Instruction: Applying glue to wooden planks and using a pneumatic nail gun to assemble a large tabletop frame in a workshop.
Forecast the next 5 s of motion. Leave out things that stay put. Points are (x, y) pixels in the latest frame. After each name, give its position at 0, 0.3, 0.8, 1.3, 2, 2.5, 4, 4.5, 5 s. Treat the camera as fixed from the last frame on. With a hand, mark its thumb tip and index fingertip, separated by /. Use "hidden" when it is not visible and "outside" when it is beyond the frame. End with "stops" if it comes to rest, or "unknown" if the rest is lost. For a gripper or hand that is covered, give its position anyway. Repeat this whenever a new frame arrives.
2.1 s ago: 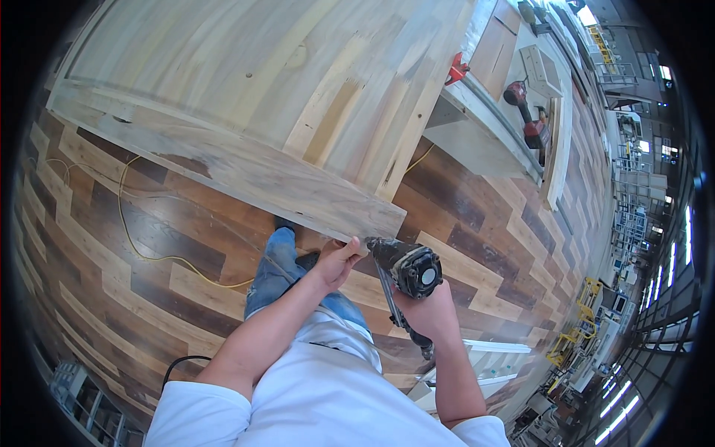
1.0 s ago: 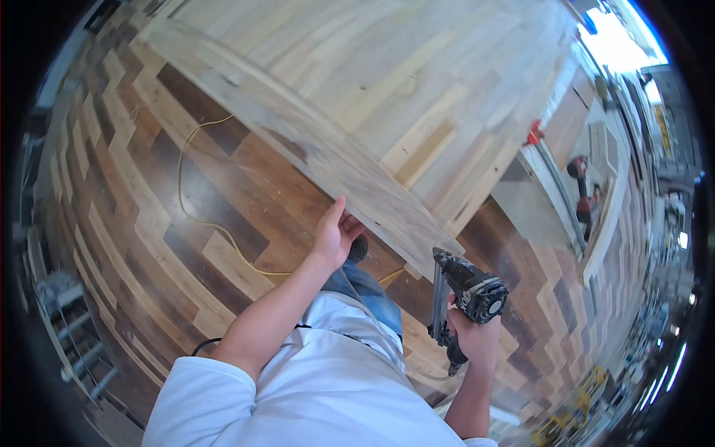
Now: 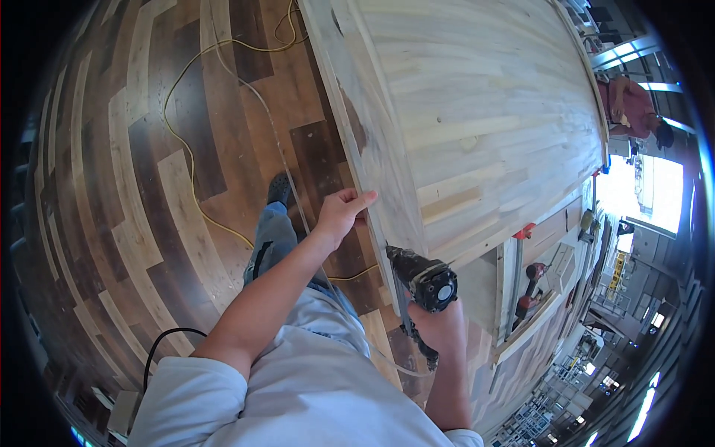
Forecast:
black pneumatic nail gun: (422, 288) (435, 274) (436, 218) (417, 156) (384, 44) (352, 1) outside (381, 60) (348, 265)
left hand: (375, 193)/(371, 200) (373, 193)/(371, 201) (373, 202)/(375, 200) (367, 215)/(372, 206) (187, 176)/(190, 177) (188, 178)/(191, 178) (182, 188)/(187, 190) (255, 26)/(262, 31) outside/(306, 3)
right hand: (413, 302)/(416, 293) (424, 287)/(427, 278) (424, 226)/(427, 236) (409, 166)/(416, 175) (373, 50)/(378, 60) (341, 0)/(353, 11) outside (368, 69)/(378, 69) (312, 267)/(349, 263)

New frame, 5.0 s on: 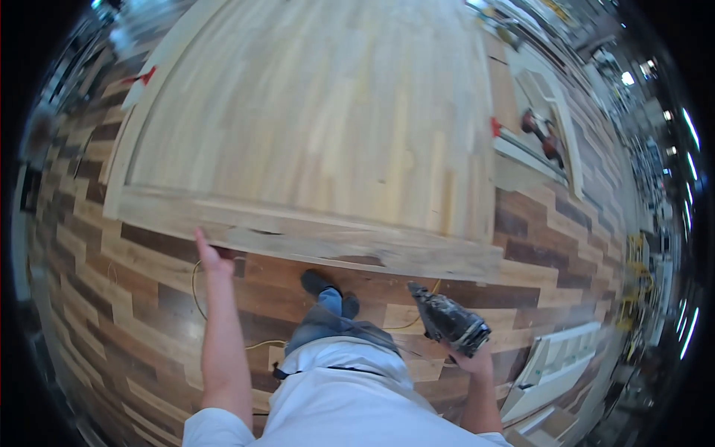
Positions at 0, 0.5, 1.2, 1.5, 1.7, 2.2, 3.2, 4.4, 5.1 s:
black pneumatic nail gun: (450, 322) (475, 354) (145, 227) (122, 233) (121, 209) (153, 207) (300, 317) (523, 308) (437, 177)
left hand: (194, 229)/(211, 220) (202, 212)/(221, 217) (161, 278)/(137, 255) (139, 272)/(126, 256) (123, 266)/(111, 245) (133, 264)/(113, 230) (196, 283)/(184, 284) (534, 265)/(535, 249) (444, 207)/(433, 196)
right hand: (438, 344)/(449, 319) (460, 361)/(465, 349) (147, 254)/(153, 233) (121, 249)/(126, 234) (127, 210)/(125, 208) (176, 204)/(163, 192) (352, 332)/(331, 305) (535, 323)/(532, 304) (498, 193)/(483, 186)

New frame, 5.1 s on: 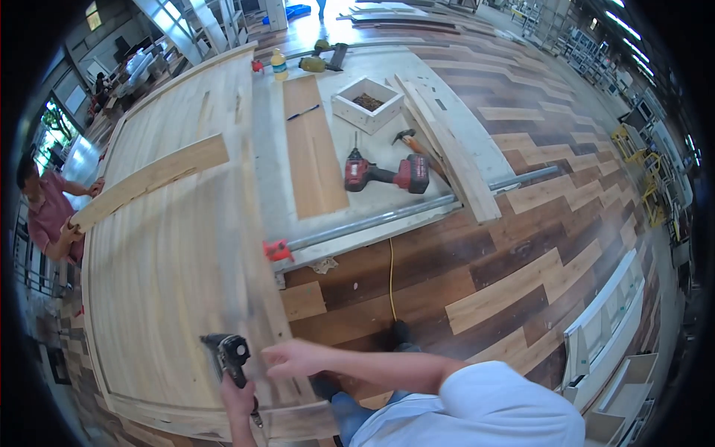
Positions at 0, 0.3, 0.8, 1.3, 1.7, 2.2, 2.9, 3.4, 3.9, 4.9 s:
pale wooden plank with dark streak: (445, 145) (441, 151) (438, 161) (446, 192) (323, 135) (157, 364) (148, 369) (133, 345) (120, 338) (102, 323)
pale wooden plank: (454, 145) (450, 148) (449, 156) (456, 185) (371, 138) (228, 179) (157, 153) (106, 160) stops
left hand: (249, 383)/(236, 376) (251, 376)/(235, 371) (300, 323)/(285, 317) (434, 224)/(444, 233) (355, 231)/(353, 250) (223, 423)/(215, 419) (239, 439)/(237, 444) (194, 406)/(196, 411) (143, 429)/(138, 435) (223, 408)/(214, 437)
right hand: (272, 364)/(269, 351) (469, 190)/(480, 187) (462, 217)/(458, 220) (456, 295)/(452, 290) (419, 294)/(407, 273) (254, 228)/(252, 227) (143, 172)/(147, 175) (129, 271)/(135, 276) (111, 322)/(116, 325) (106, 321)/(107, 310)

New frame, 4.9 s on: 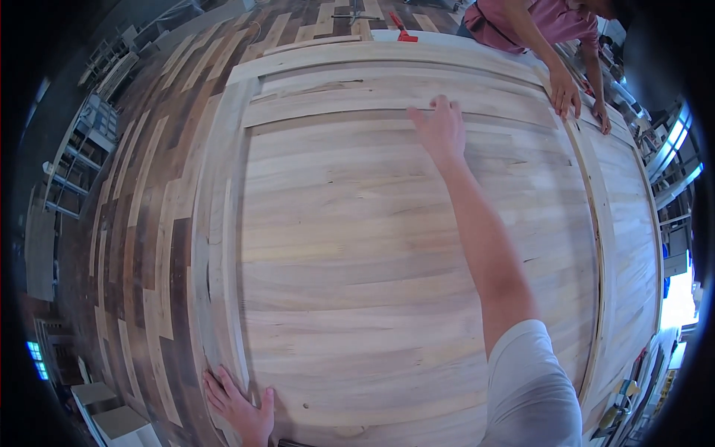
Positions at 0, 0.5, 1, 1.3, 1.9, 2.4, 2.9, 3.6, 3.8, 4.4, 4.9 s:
black pneumatic nail gun: outside outside outside outside outside outside outside outside outside (328, 441) (332, 443)
pale wooden plank with dark streak: (402, 96) (397, 92) (388, 85) (387, 75) (398, 71) (420, 72) stops
right hand: (408, 113)/(426, 114) (399, 104)/(420, 86) (369, 95)/(393, 85) (369, 84)/(385, 76) (371, 86)/(380, 75) (431, 385)/(435, 363) outside outside outside outside outside

